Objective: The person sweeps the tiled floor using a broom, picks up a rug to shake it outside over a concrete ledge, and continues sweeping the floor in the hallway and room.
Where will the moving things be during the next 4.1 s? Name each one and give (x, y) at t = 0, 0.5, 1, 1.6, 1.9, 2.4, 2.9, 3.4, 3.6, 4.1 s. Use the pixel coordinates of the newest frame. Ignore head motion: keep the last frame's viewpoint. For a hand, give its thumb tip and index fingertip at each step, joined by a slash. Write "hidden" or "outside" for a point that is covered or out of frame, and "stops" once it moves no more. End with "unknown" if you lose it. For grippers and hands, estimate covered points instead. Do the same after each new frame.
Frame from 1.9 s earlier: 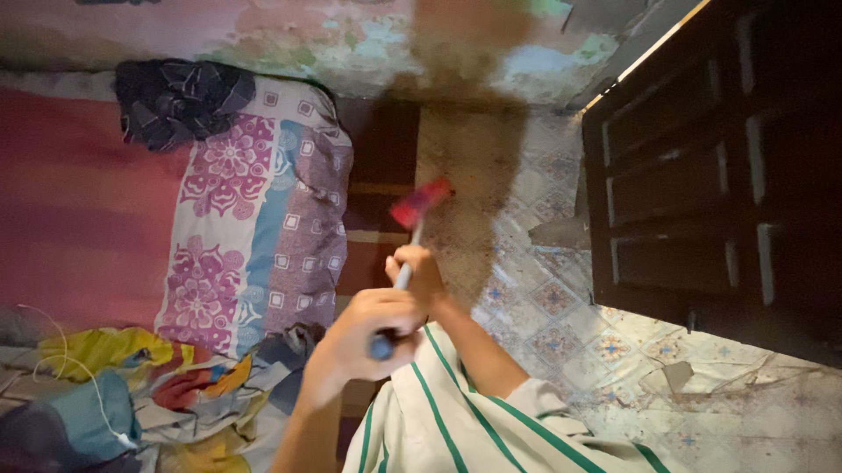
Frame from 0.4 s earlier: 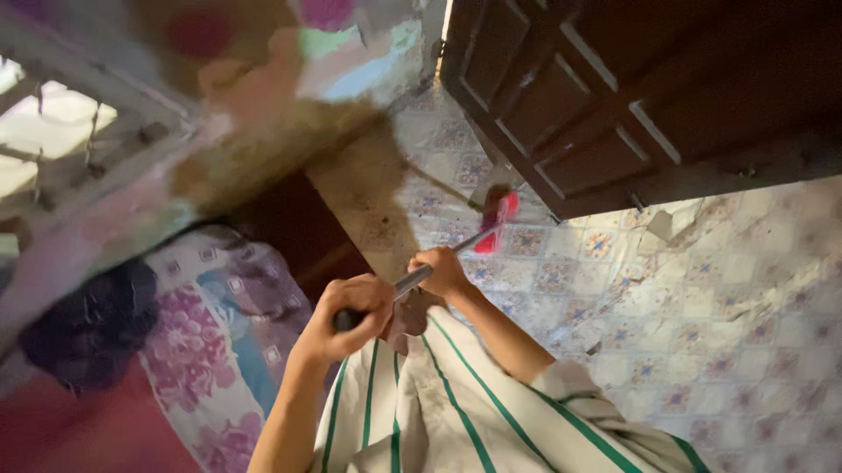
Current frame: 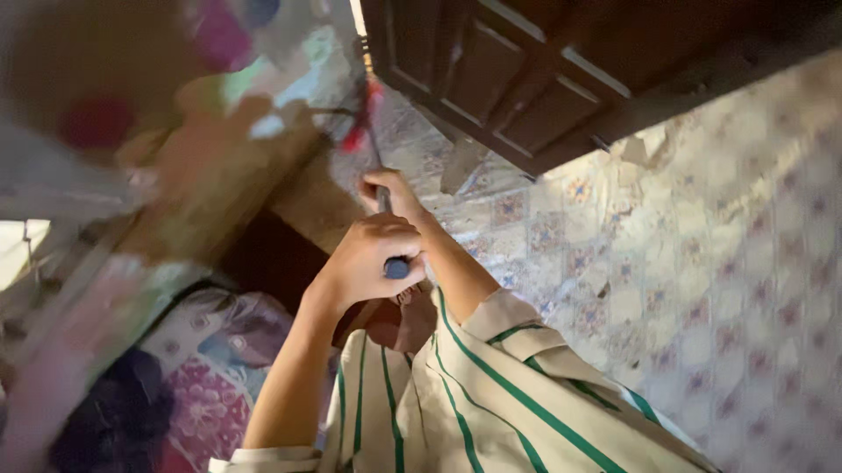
red-headed broom with gray handle: (378, 168) (526, 262) (611, 357) outside (723, 458) outside outside outside outside outside
left hand: (422, 269)/(410, 262) (463, 355)/(457, 351) (599, 472)/outside outside outside outside outside outside outside outside
right hand: (365, 184)/(374, 199) (452, 292)/(463, 288) (532, 358)/(539, 360) (597, 472)/(606, 459) (641, 407)/(651, 403) (657, 442)/(672, 430) (731, 361)/(734, 354) outside (765, 467)/(766, 457) outside

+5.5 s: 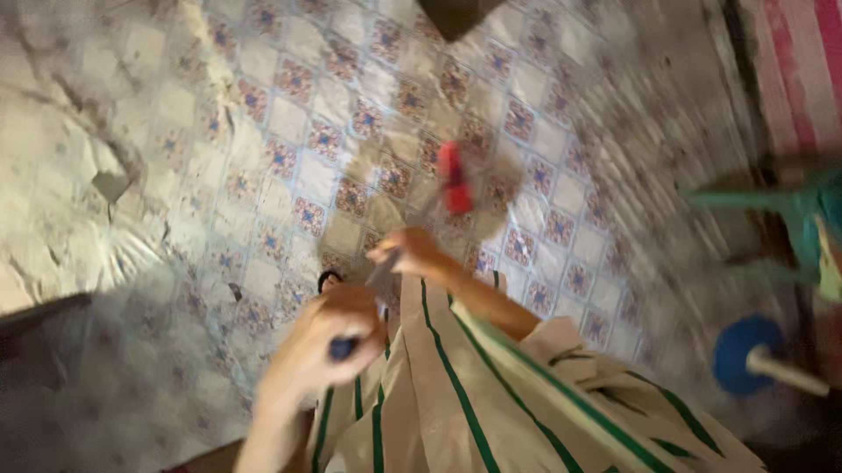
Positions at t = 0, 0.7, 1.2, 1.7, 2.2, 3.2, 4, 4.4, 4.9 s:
red-headed broom with gray handle: (410, 234) (348, 169) (205, 130) outside outside outside outside outside outside
left hand: (377, 340)/(361, 343) (272, 238)/(261, 245) (282, 200)/(266, 200) outside outside outside outside outside outside
right hand: (375, 260)/(388, 261) (347, 194)/(356, 195) (223, 191)/(242, 192) (350, 50)/(360, 48) (249, 26)/(270, 16) outside outside outside outside

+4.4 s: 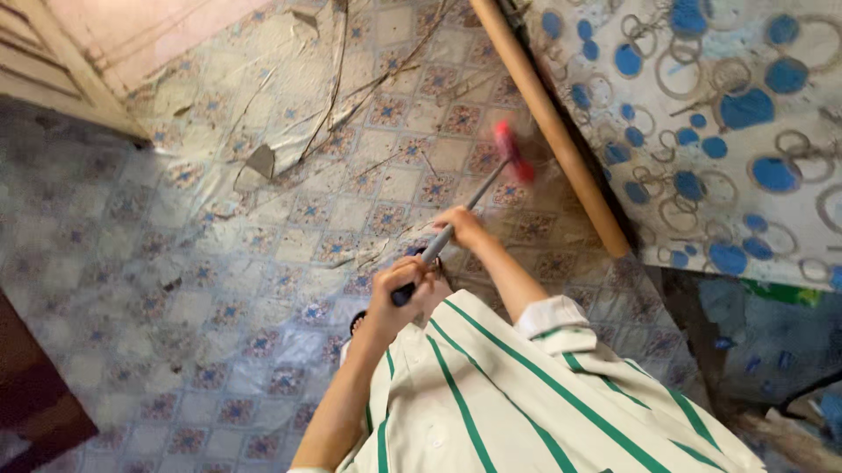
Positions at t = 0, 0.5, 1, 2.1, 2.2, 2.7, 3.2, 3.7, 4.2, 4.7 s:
red-headed broom with gray handle: (460, 215) (356, 180) (314, 225) outside outside (137, 382) outside outside outside outside
left hand: (432, 284)/(417, 286) (442, 300)/(430, 291) (403, 297)/(385, 299) outside outside outside outside outside outside outside
right hand: (428, 228)/(431, 226) (351, 217)/(362, 210) (334, 246)/(337, 246) outside outside (226, 365)/(213, 375) (63, 464)/(64, 458) (53, 378)/(44, 379) outside outside

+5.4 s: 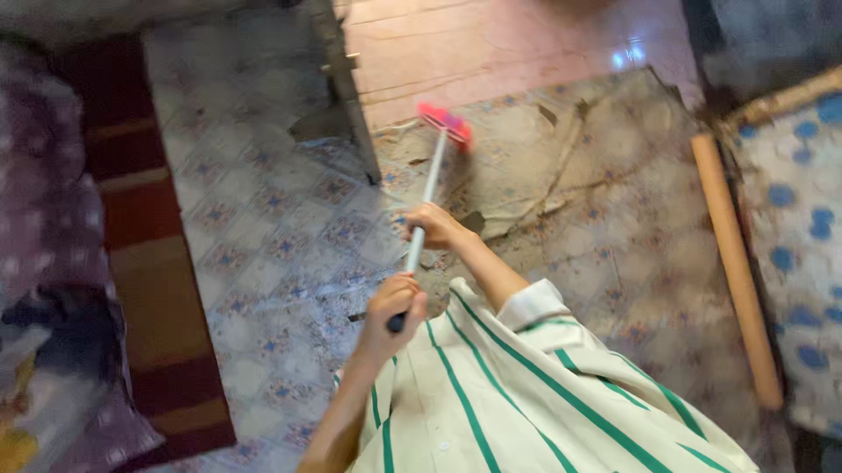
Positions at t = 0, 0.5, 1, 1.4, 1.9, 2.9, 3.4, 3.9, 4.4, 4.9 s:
red-headed broom with gray handle: (426, 204) (541, 318) (614, 271) (633, 304) (716, 268) (797, 226) outside (796, 165) outside outside
left hand: (425, 292)/(416, 305) (514, 335)/(501, 322) (638, 420)/(636, 403) (655, 389)/(653, 377) (753, 309)/(743, 292) outside outside outside outside outside
right hand: (406, 238)/(411, 232) (492, 308)/(501, 315) (537, 277)/(547, 289) (557, 299)/(565, 308) (625, 260)/(637, 271) (690, 231)/(702, 238) (755, 162)/(759, 158) (700, 198)/(700, 197) (735, 134)/(737, 128) (716, 59)/(718, 55)

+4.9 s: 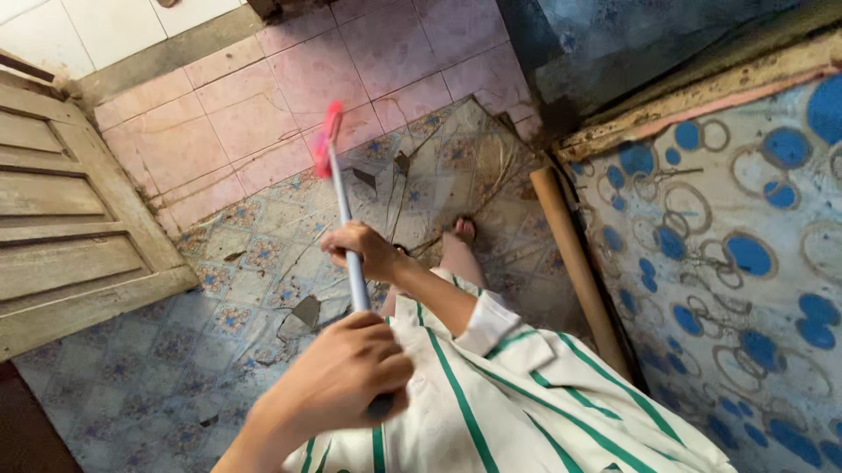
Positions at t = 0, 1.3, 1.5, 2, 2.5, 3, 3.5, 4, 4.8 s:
red-headed broom with gray handle: (346, 221) (435, 37) outside outside outside outside outside outside (319, 199)
left hand: (402, 392)/(382, 386) (469, 81)/(447, 74) (455, 37)/(437, 19) outside outside outside outside outside (383, 139)/(401, 161)
right hand: (332, 254)/(329, 253) (412, 112)/(410, 108) (358, 77)/(342, 66) (386, 21)/(373, 18) outside outside outside (359, 75)/(355, 75) (408, 233)/(398, 226)

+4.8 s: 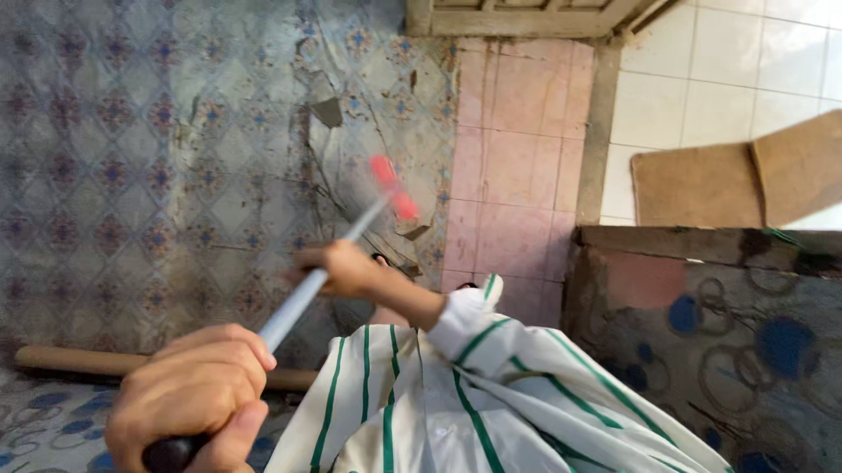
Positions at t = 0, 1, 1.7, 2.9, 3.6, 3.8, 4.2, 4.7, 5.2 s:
red-headed broom with gray handle: (341, 248) (219, 48) outside outside outside outside outside outside outside
left hand: (270, 402)/(242, 410) (224, 72)/(198, 73) outside (362, 19)/(340, 1) outside outside outside outside outside
right hand: (296, 283)/(309, 276) (210, 110)/(226, 115) (299, 56)/(315, 56) (296, 70)/(302, 68) (470, 33)/(489, 36) outside outside outside/(502, 4) outside/(593, 16)

